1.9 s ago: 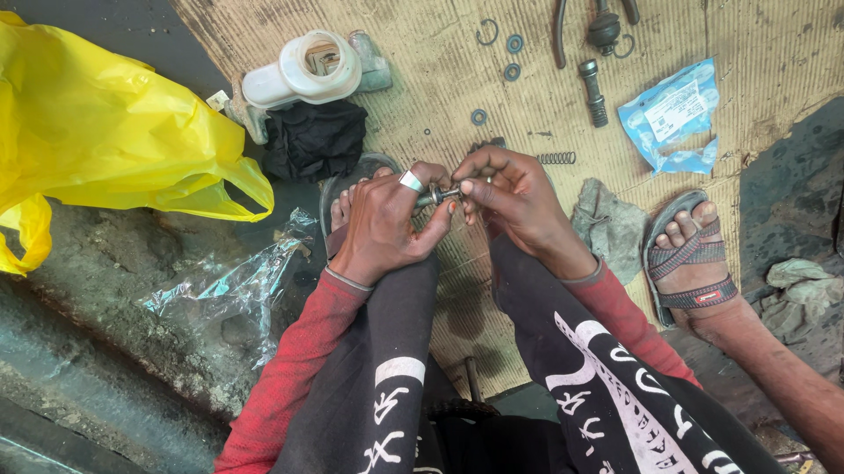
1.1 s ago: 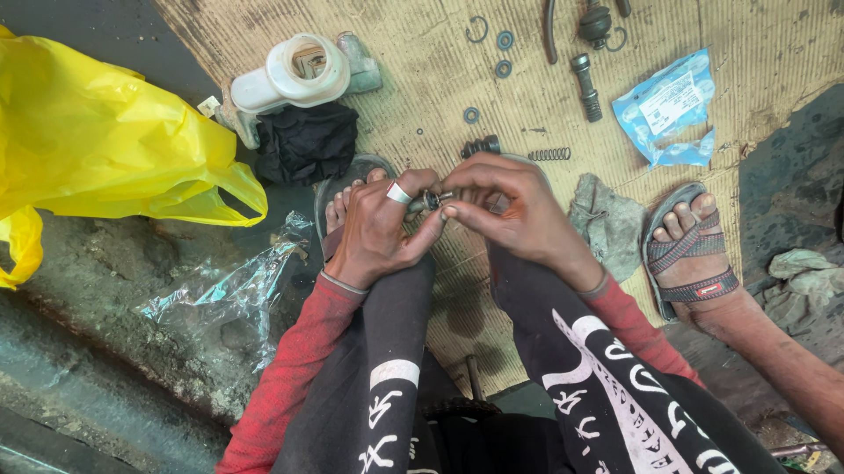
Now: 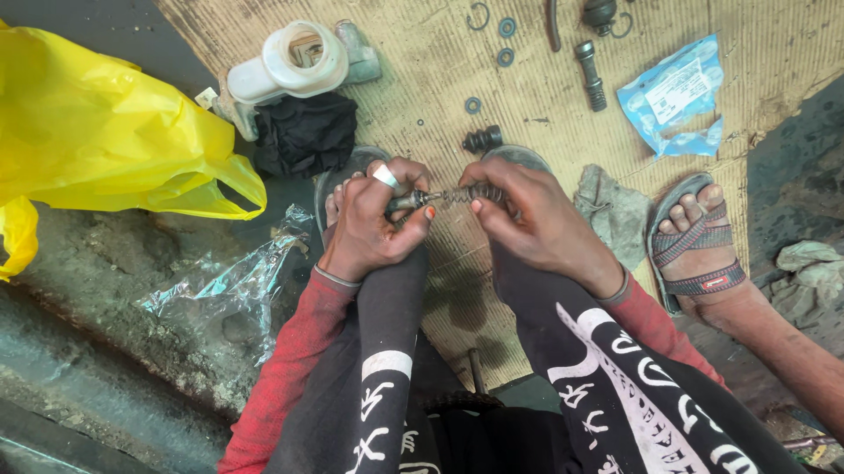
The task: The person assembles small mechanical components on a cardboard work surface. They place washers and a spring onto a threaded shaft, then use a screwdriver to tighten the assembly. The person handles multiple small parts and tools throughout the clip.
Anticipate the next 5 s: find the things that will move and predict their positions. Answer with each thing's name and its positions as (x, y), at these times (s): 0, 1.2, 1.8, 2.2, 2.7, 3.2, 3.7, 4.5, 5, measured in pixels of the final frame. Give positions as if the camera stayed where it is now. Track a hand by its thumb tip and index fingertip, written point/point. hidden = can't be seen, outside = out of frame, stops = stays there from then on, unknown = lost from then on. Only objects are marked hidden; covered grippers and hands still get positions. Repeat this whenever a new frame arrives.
metal piston shaft: (411, 200) (447, 224) (454, 226) (461, 247) (465, 256) (462, 242) (471, 245) (438, 197) (441, 226)
metal coil spring: (473, 195) (482, 225) (518, 228) (495, 252) (505, 258) (521, 243) (508, 250) (485, 223) (460, 236)
left hand: (428, 212)/(420, 187) (456, 245)/(461, 203) (471, 240)/(467, 201) (465, 258)/(478, 210) (468, 269)/(491, 212) (460, 239)/(486, 187) (456, 246)/(485, 159) (350, 85)/(382, 57) (355, 100)/(391, 82)
right hand: (472, 207)/(465, 181) (502, 216)/(481, 240) (512, 247)/(496, 218) (510, 254)/(503, 263) (512, 272)/(525, 242) (516, 273)/(514, 257) (522, 262)/(523, 230) (495, 195)/(458, 240) (456, 258)/(457, 266)

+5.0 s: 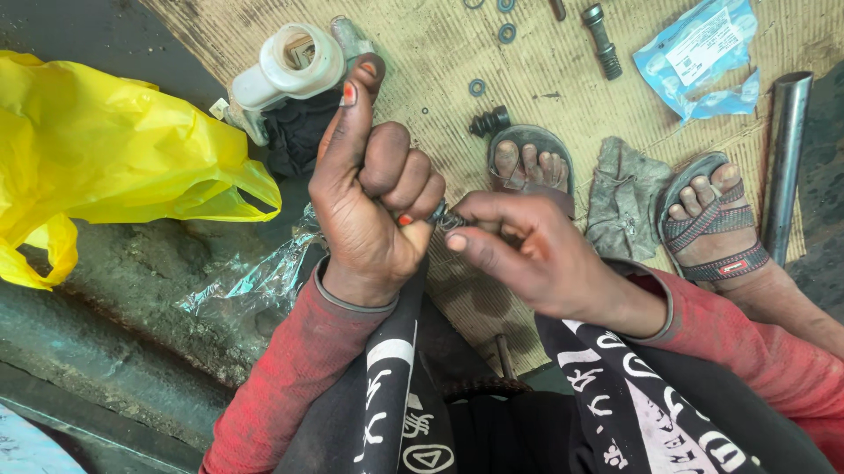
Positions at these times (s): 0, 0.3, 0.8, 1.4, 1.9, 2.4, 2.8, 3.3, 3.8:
metal piston shaft: (437, 213) (444, 221) (426, 202) (421, 202) (450, 199) (416, 213) (452, 215) (429, 204) (443, 206)
metal coil spring: (452, 222) (458, 225) (447, 212) (477, 218) (483, 208) (459, 231) (481, 223) (468, 221) (481, 215)
left hand: (340, 96)/(373, 74) (343, 105)/(382, 73) (315, 90)/(353, 72) (279, 81)/(322, 62) (360, 79)/(389, 51) (289, 107)/(327, 93) (332, 100)/(383, 100) (282, 94)/(338, 75) (317, 93)/(364, 106)
right hand: (456, 244)/(461, 251) (458, 239)/(474, 212) (470, 208)/(456, 251) (464, 233)/(448, 220) (469, 222)/(466, 224) (477, 197)/(452, 254) (459, 236)/(453, 237) (487, 190)/(455, 254) (464, 230)/(457, 205)

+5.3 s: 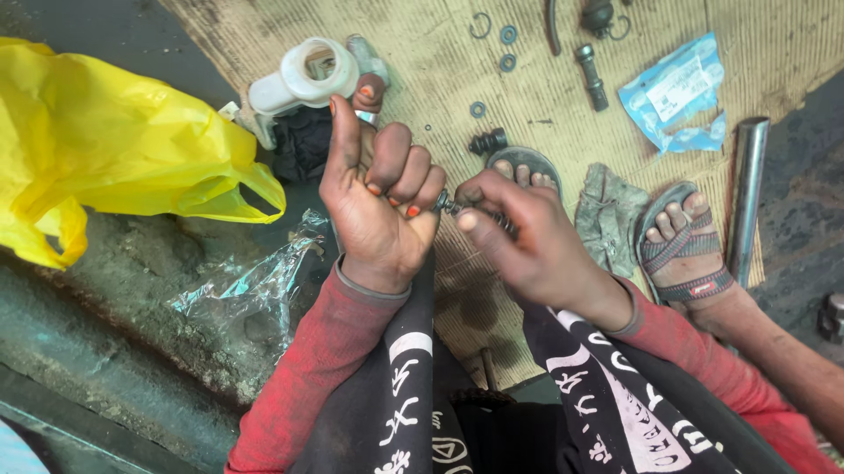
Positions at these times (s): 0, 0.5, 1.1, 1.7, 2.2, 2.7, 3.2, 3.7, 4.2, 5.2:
metal piston shaft: (442, 200) (453, 210) (417, 114) (302, 129) (327, 10) outside (578, 187) hidden hidden (467, 113)
metal coil spring: (458, 209) (483, 220) (431, 169) (331, 177) hidden hidden hidden hidden hidden (443, 185)
blue-handled screwdriver: hidden hidden hidden outside outside outside (689, 96) (628, 58) outside (669, 67)
grey cloth rag: (608, 217) (608, 217) (608, 217) (608, 217) (608, 217) (630, 196) (749, 144) (691, 144) (625, 183) (623, 231)
left hand: (327, 102)/(369, 98) (381, 120)/(407, 119) (392, 90)/(433, 90) (270, 103)/(310, 101) unknown
right hand: (469, 216)/(467, 215) (466, 228)/(465, 221) (469, 219)/(480, 199) (572, 174)/(586, 156) (575, 181)/(594, 175) (623, 194)/(615, 198) (698, 137)/(664, 122) (627, 149)/(631, 135) (595, 190)/(597, 190) (620, 95)/(614, 57)

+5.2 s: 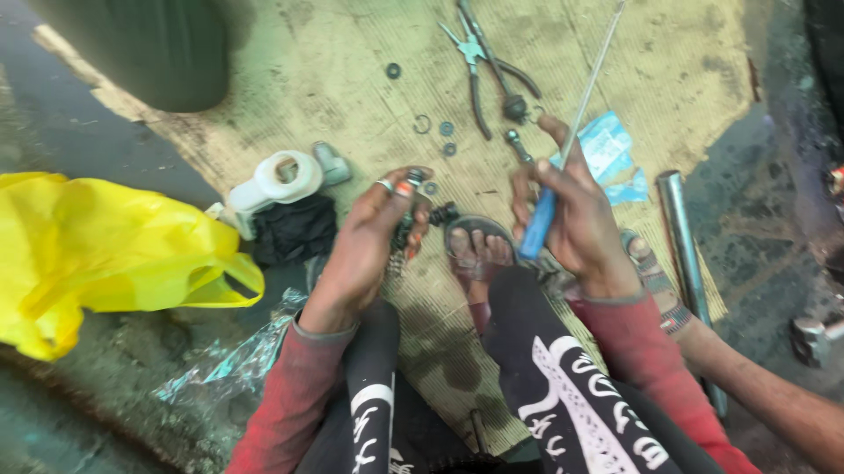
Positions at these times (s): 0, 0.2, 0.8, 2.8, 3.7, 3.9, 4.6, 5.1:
metal piston shaft: (409, 198) (368, 193) (386, 188) hidden (384, 184) stops
metal coil spring: (396, 259) (366, 249) hidden hidden hidden hidden hidden hidden
blue-handled screwdriver: (570, 145) (482, 178) (491, 231) (451, 214) (483, 210) (486, 201) (491, 200) (512, 211)
left hand: (413, 194)/(432, 177) (357, 178)/(380, 166) (387, 184)/(392, 190) unknown
right hand: (533, 170)/(524, 141) (515, 231)/(511, 205) (533, 266)/(521, 240) (451, 231)/(444, 213) (423, 200)/(396, 177) (431, 196)/(400, 175) (420, 197)/(391, 167) (398, 174)/(386, 158)

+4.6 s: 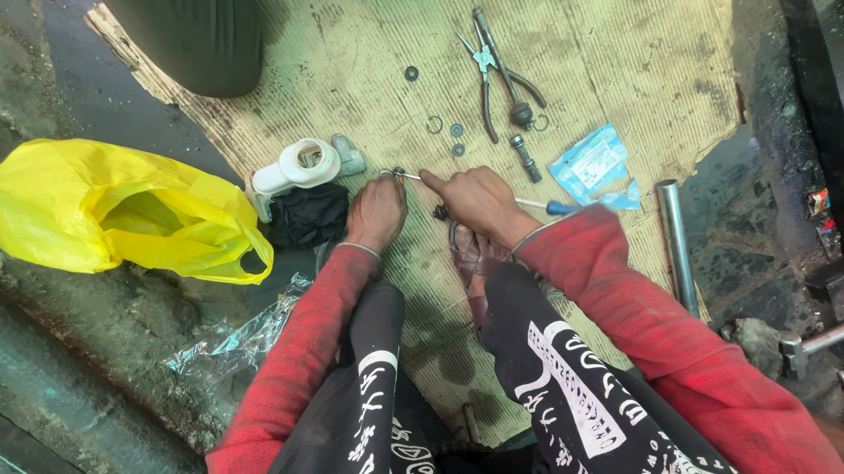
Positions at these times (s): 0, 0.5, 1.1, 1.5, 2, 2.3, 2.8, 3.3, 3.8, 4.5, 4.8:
metal piston shaft: (398, 175) (399, 179) (401, 183) (402, 182) (400, 182) (401, 182) (396, 187) (390, 194) (374, 156) (395, 178) (370, 187)
blue-handled screwdriver: (496, 196) (517, 205) (521, 227) (518, 223) (518, 202) (523, 222) (520, 209) (517, 230) (391, 165) (423, 115) (512, 230)
left hand: (412, 166)/(399, 177) (425, 183)/(418, 189) (410, 174)/(397, 187) (408, 173)/(397, 186) (411, 169)/(398, 182) (411, 169)/(399, 182) (407, 172)/(398, 185) (400, 178)/(395, 196) (376, 151)/(379, 148) (383, 177)/(388, 175) (350, 167)/(372, 157)
right hand: (430, 189)/(404, 159) (412, 163)/(402, 149) (436, 200)/(406, 171) (431, 193)/(401, 167) (426, 195)/(388, 162) (425, 199)/(397, 163) (417, 188)/(392, 169) (410, 206)/(393, 178) (406, 181)/(387, 145) (424, 157)/(413, 112) (413, 192)/(388, 160)

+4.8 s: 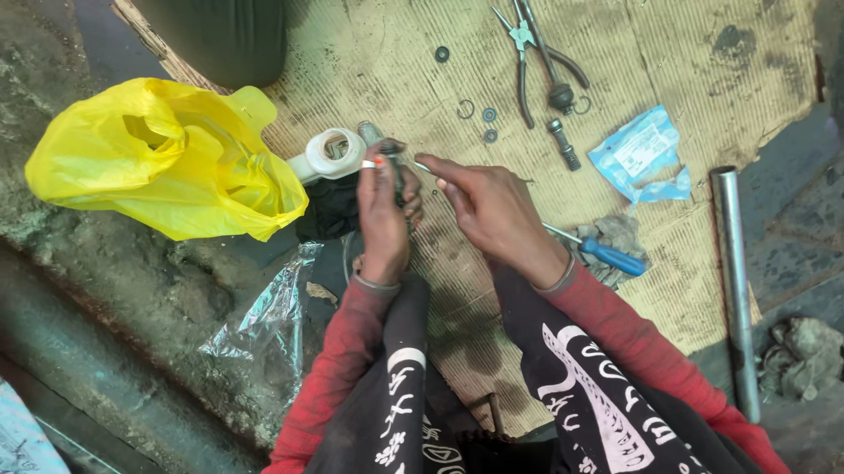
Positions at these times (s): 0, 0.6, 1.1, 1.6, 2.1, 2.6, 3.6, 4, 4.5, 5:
metal piston shaft: (397, 178) (409, 175) (414, 190) (400, 173) (408, 159) (408, 168) (426, 139) (442, 127) (433, 186) (423, 236)
metal coil spring: hidden hidden hidden hidden hidden (428, 210) (459, 183) hidden hidden hidden
blue-handled screwdriver: (546, 226) (555, 218) (561, 235) (535, 249) (431, 175) (430, 184) (465, 168) (477, 170) (565, 253) (581, 260)
left hand: (377, 157)/(400, 146) (400, 161)/(419, 160) (403, 182)/(425, 187) (405, 183)/(394, 164) (413, 172)/(412, 163) (411, 178)/(398, 145) (429, 145)/(441, 136) (448, 132)/(464, 135) (435, 186)/(437, 179) (444, 246)/(432, 233)
right hand: (442, 184)/(417, 151) (458, 190)/(429, 161) (464, 209)/(431, 174) (443, 210)/(417, 160) (431, 189)/(426, 156) (436, 203)/(440, 193) (497, 205)/(480, 165) (503, 205)/(489, 163) (522, 228)/(493, 194) (523, 256)/(489, 225)

